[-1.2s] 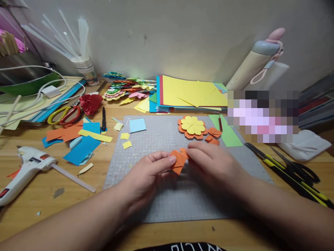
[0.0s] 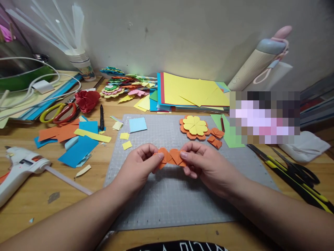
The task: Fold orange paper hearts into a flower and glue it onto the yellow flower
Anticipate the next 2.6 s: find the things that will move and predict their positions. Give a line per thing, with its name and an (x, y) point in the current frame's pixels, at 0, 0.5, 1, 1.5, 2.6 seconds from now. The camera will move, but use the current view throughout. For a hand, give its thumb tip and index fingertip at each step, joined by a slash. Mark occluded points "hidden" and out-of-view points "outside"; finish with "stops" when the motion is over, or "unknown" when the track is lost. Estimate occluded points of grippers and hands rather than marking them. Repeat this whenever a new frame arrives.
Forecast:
folded orange paper heart: (164, 158) (165, 159) (167, 159) (167, 160) (168, 164)
left hand: (167, 153)/(158, 161) (168, 156)/(162, 162) (169, 157)/(164, 165) stops

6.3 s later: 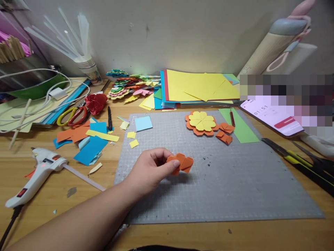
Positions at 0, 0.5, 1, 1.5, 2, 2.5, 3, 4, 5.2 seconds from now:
folded orange paper heart: (175, 165) (175, 163) (169, 157) (163, 151) (164, 149) (166, 149) (168, 152) (155, 142) (163, 146)
folded orange paper heart: (186, 164) (186, 163) (180, 155) (172, 147) (173, 160) (173, 162) (173, 162) (164, 152) (170, 158)
folded orange paper heart: (224, 137) (224, 136) (225, 142) (178, 153) (183, 145) (182, 148) (177, 159) (173, 168) (187, 148)
left hand: (182, 162)/(176, 167) (181, 160)/(175, 166) (176, 152)/(171, 160) (171, 147)/(170, 148) (172, 153)/(166, 153) (173, 154)/(166, 154) (175, 160)/(167, 158) (161, 147)/(155, 148) (168, 151)/(162, 151)

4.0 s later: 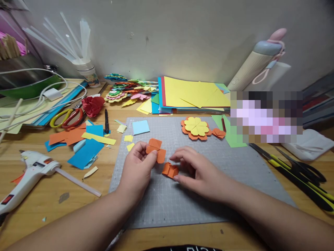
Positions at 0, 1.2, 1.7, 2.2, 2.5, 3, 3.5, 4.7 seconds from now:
folded orange paper heart: (153, 146) (160, 150) (165, 154) (165, 154) (166, 155) (166, 156) (166, 156) (171, 162)
folded orange paper heart: (161, 155) (167, 162) (171, 165) (171, 166) (173, 168) (174, 169) (174, 169) (179, 176)
folded orange paper heart: (170, 171) (184, 153) (183, 151) (184, 153) (182, 155) (182, 156) (182, 155) (182, 158)
left hand: (159, 151)/(153, 152) (165, 155)/(159, 155) (170, 159)/(163, 161) (170, 161)/(164, 161) (173, 161)/(166, 161) (174, 162)/(167, 162) (174, 162)/(167, 162) (178, 161)/(172, 160)
right hand: (176, 176)/(170, 163) (186, 151)/(193, 151) (185, 154)/(192, 153) (187, 152)/(193, 154) (185, 156)/(190, 157) (185, 156)/(192, 158) (184, 157)/(192, 159) (181, 164)/(190, 172)

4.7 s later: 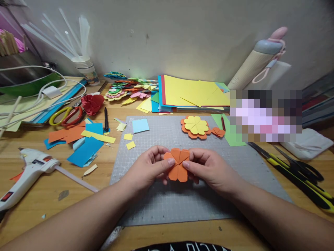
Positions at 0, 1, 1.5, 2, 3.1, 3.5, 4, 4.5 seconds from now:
folded orange paper heart: (171, 160) (164, 153) (166, 154) (166, 154) stops
folded orange paper heart: (178, 174) (171, 167) (172, 168) (172, 169) (173, 167) stops
left hand: (177, 159)/(171, 158) (171, 156)/(167, 162) (172, 157)/(170, 164) (172, 157)/(167, 165) (172, 156)/(167, 163) (170, 155)/(166, 162) (171, 156)/(167, 163) (172, 157)/(170, 166)
right hand: (180, 162)/(189, 170) (176, 165)/(183, 177) (177, 166)/(186, 178) (177, 168)/(186, 178) (179, 165)/(181, 172) stops

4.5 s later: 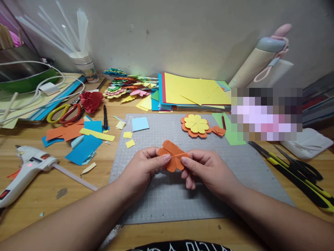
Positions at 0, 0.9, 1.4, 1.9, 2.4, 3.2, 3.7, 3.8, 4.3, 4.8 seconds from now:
folded orange paper heart: (164, 150) (164, 151) (164, 151) (163, 150) (164, 150) (165, 152) (164, 158) stops
folded orange paper heart: (174, 165) (175, 166) (174, 165) (173, 164) (174, 165) (174, 167) (176, 169) stops
folded orange paper heart: (180, 153) (180, 153) (179, 153) (179, 153) (180, 153) (181, 155) (177, 158) stops
left hand: (172, 156)/(169, 164) (172, 155)/(173, 164) (172, 155)/(172, 163) (171, 155)/(170, 164) (171, 155)/(173, 162) (174, 158)/(175, 163) (176, 166)/(176, 168) (176, 165)/(175, 169) stops
right hand: (180, 159)/(182, 170) (181, 158)/(183, 170) (180, 159)/(182, 172) (177, 162)/(182, 170) (177, 163)/(183, 172) (178, 165)/(184, 174) (185, 165)/(186, 168) (185, 165)/(185, 170) (187, 169)/(185, 177) (183, 167)/(181, 171)

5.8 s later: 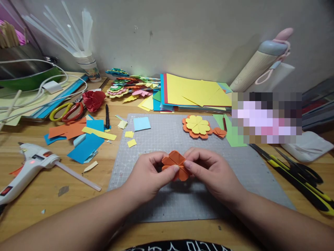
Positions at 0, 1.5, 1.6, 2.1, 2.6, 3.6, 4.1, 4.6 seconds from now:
folded orange paper heart: (169, 160) (167, 152) (167, 153) (166, 151) (165, 151) (166, 153) (166, 154) (167, 157)
folded orange paper heart: (180, 174) (177, 168) (177, 168) (176, 166) (175, 165) (176, 167) (177, 169) (179, 171)
left hand: (181, 168)/(178, 171) (178, 161)/(177, 165) (178, 161)/(177, 165) (177, 158)/(176, 163) (176, 158)/(173, 164) (177, 161)/(176, 164) (178, 162)/(176, 167) (179, 164)/(177, 169)
right hand: (184, 163)/(190, 172) (183, 159)/(188, 171) (182, 158)/(188, 171) (180, 158)/(184, 165) (179, 161)/(188, 172) (183, 162)/(184, 162) (185, 165)/(183, 167) (183, 162)/(187, 166)

